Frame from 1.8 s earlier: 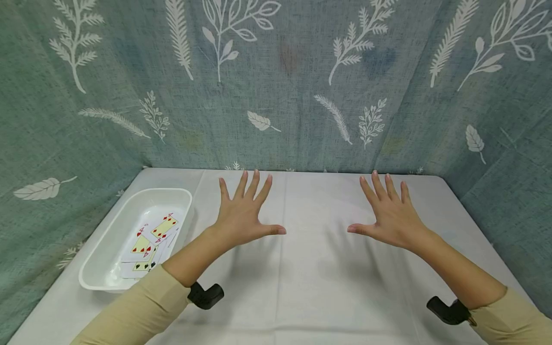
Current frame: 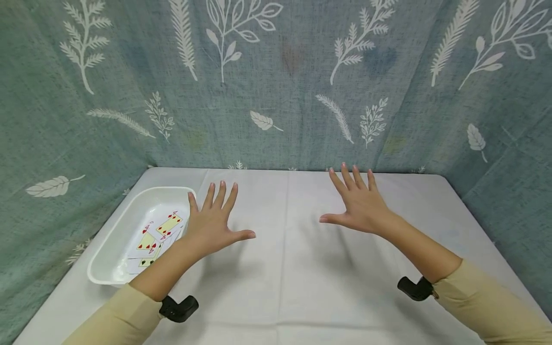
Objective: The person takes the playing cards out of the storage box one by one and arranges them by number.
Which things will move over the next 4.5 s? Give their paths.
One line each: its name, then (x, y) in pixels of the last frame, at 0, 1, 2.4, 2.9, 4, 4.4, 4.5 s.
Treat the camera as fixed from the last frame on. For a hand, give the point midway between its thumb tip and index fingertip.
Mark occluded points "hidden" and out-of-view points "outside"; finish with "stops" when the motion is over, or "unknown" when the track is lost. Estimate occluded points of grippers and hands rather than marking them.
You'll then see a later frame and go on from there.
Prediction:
left hand: (236, 208) (191, 206) (136, 229) (126, 243) (101, 257) (98, 256) (96, 255)

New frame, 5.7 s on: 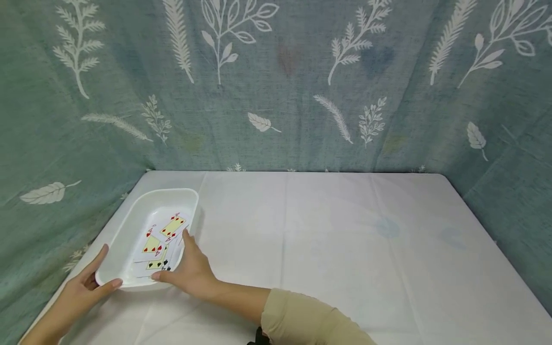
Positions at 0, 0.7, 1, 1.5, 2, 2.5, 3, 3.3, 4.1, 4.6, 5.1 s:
white plastic storage box: (149, 239) (165, 235) (170, 234) (181, 233) (193, 230) (206, 226) (217, 224) (222, 224) (244, 223) (259, 223) (275, 223)
four of diamonds card: (173, 226) (187, 223) (190, 223) (199, 221) (208, 219) (221, 217) (231, 215) (235, 214) (253, 214) (266, 214) (280, 214)
four of hearts card: (153, 242) (167, 239) (171, 239) (180, 237) (191, 234) (203, 232) (214, 230) (219, 229) (238, 228) (251, 227) (266, 228)
left hand: (106, 260) (124, 255) (129, 256) (142, 253) (154, 249) (170, 244) (182, 242) (187, 241) (211, 242) (226, 242) (242, 242)
right hand: (160, 248) (178, 246) (182, 246) (193, 245) (205, 243) (219, 239) (231, 238) (236, 237) (258, 237) (273, 237) (290, 239)

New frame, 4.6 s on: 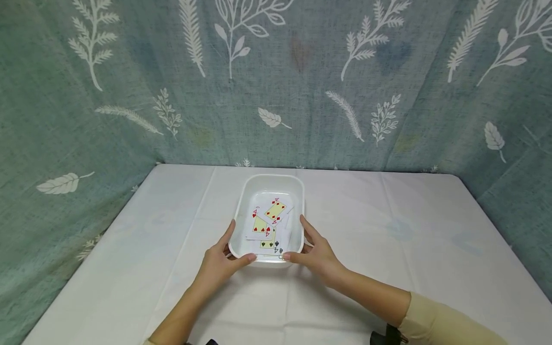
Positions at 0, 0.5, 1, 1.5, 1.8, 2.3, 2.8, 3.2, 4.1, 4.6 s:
white plastic storage box: (268, 219) (284, 220) (297, 221) (310, 221) stops
four of diamonds card: (275, 211) (290, 211) (301, 212) (311, 212) stops
four of hearts card: (260, 223) (275, 225) (286, 225) (296, 224) stops
left hand: (235, 237) (251, 238) (264, 239) (275, 238) stops
right hand: (282, 234) (299, 236) (313, 238) (326, 238) (328, 238) (327, 237) (328, 238) (331, 230) (316, 198) (301, 201)

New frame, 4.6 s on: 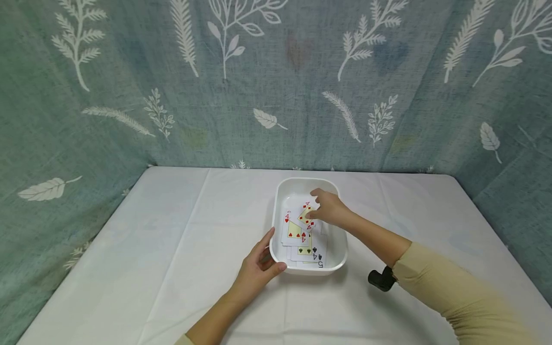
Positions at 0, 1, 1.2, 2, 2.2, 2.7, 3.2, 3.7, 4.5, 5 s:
four of diamonds card: (308, 216) (304, 217) (302, 217) (294, 213) (298, 210) (313, 195) (335, 183) (353, 180) (356, 193) (354, 197)
right hand: (298, 204) (294, 213) (292, 212) (286, 201) (289, 197) (305, 182) (328, 169) (345, 168) (347, 180) (345, 184)

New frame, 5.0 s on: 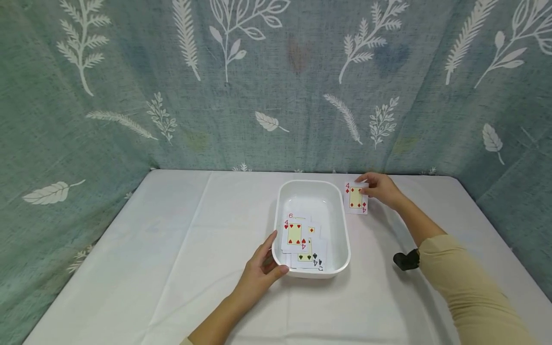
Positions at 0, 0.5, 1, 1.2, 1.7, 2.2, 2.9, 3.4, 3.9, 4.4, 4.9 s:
right hand: (347, 186) (343, 188) (343, 189) (343, 189) (345, 186) (342, 179) (325, 189) (306, 202) (289, 217) (286, 227) (288, 225)

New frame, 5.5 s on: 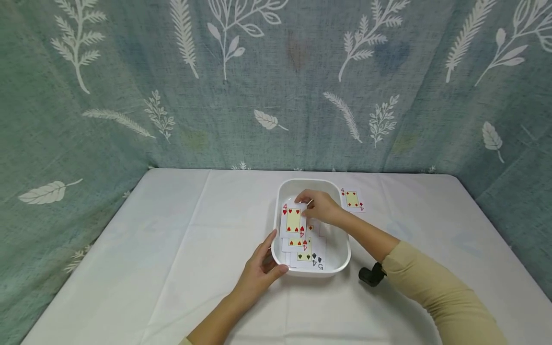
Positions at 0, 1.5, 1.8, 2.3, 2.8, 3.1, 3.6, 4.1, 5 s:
four of hearts card: (293, 220) (344, 189) (355, 187) (377, 187) (380, 197) (382, 199) (380, 201) stops
right hand: (287, 208) (340, 175) (352, 173) (373, 173) (374, 183) (375, 186) (373, 188) (370, 189) (369, 192)

